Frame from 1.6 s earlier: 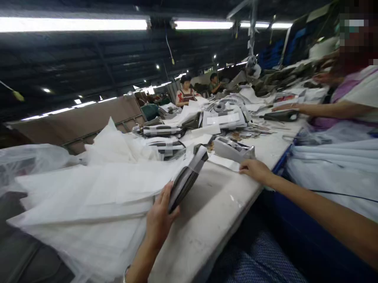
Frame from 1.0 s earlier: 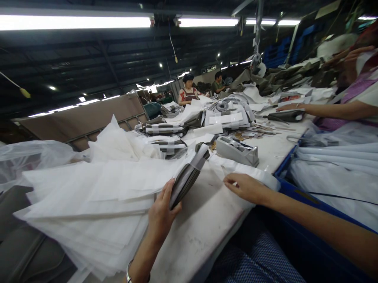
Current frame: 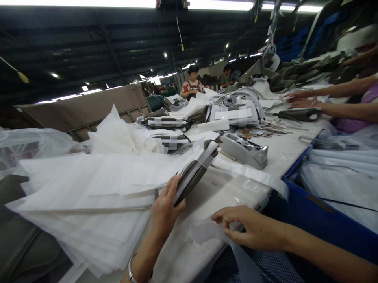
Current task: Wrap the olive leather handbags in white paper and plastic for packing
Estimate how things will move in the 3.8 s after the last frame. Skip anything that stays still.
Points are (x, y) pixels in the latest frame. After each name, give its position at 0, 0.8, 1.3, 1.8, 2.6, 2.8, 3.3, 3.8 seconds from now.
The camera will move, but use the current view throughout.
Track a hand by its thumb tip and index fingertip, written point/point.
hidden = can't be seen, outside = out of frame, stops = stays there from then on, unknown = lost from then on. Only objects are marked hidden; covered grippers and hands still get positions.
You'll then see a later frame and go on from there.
olive handbag wrapped in white paper: (194, 173) (196, 173) (188, 171) (196, 163) (216, 206) stops
translucent white wrapping strip: (232, 245) (213, 230) (220, 229) (229, 256) stops
left hand: (179, 198)/(178, 175) (180, 199)/(180, 176) (174, 199)/(170, 177) (182, 192)/(177, 169) (225, 226)/(231, 214) (227, 229)/(233, 217) stops
right hand: (227, 229)/(227, 234) (198, 198)/(198, 180) (205, 205)/(199, 190) (195, 195)/(189, 185) (210, 186)/(206, 184) (195, 181)/(196, 179) (188, 181)/(194, 180) (179, 176)/(181, 176)

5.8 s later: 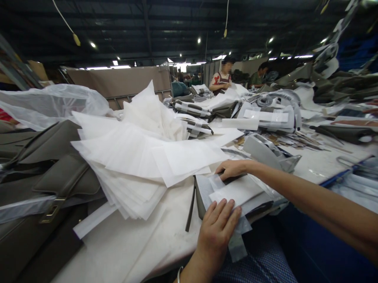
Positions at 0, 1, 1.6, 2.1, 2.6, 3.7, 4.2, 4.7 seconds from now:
olive handbag wrapped in white paper: (236, 194) (238, 186) (235, 189) (239, 190) (239, 189) (235, 186) stops
translucent white wrapping strip: (227, 212) (232, 217) (242, 232) (240, 235) (239, 258) (227, 206) (227, 210) (228, 207)
left hand: (232, 220)/(240, 209) (232, 218)/(237, 206) (233, 221)/(238, 209) (231, 221)/(238, 209) (230, 220)/(237, 210) (223, 213)/(230, 206) stops
right hand: (220, 178)/(217, 178) (210, 184)/(205, 186) (250, 225)/(239, 214) (248, 239)/(234, 233) (256, 272)/(239, 267) (234, 204)/(227, 198) outside outside

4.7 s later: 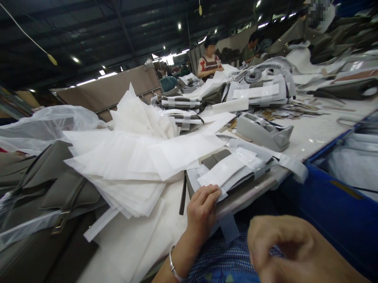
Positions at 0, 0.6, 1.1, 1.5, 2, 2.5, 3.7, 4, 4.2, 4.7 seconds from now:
translucent white wrapping strip: (219, 193) (220, 198) (233, 233) (237, 234) (220, 197) (209, 186) stops
left hand: (215, 198)/(223, 192) (216, 198)/(223, 193) (215, 199)/(223, 194) (219, 199)/(224, 195) (215, 204)/(220, 198) (212, 203)/(216, 198) (208, 200)/(215, 190) stops
right hand: (255, 279)/(264, 280) (242, 213)/(229, 207) (237, 225)/(222, 220) (242, 225)/(228, 222) (221, 189)/(217, 192) (211, 183)/(211, 179) unknown

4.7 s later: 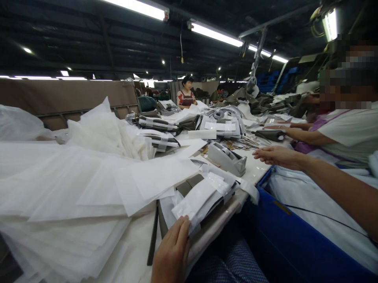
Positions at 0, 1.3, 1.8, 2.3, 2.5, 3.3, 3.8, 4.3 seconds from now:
olive handbag wrapped in white paper: (197, 200) (196, 200) (197, 202) (192, 198) (188, 201) (185, 202) (186, 204) (188, 205)
piece of clear tape: (255, 158) hidden hidden hidden (189, 218) (196, 217) (184, 212) (185, 213)
left hand: (181, 236)/(189, 221) (179, 235)/(188, 222) (183, 236)/(188, 221) (185, 232)/(189, 221) (184, 230)/(189, 220) (183, 227)/(188, 221) (180, 227)/(187, 222) (184, 231)/(189, 226)

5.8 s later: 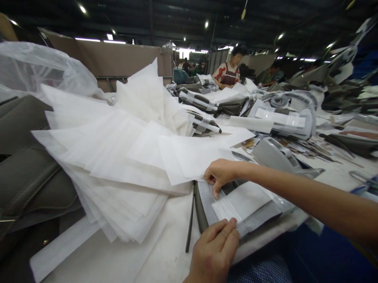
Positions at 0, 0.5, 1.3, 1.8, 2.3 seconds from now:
olive handbag wrapped in white paper: (242, 204) (244, 206) (246, 205) (234, 207) (237, 201)
right hand: (215, 199)/(216, 185) (213, 191)/(210, 184) (213, 193)/(210, 187) (209, 189)/(208, 187) (202, 176)/(205, 177)

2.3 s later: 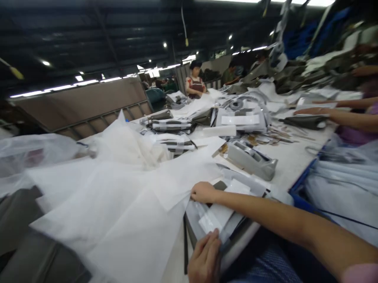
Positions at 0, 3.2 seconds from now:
olive handbag wrapped in white paper: (219, 212) (212, 194)
right hand: (188, 198)/(193, 197) (185, 223)/(175, 213)

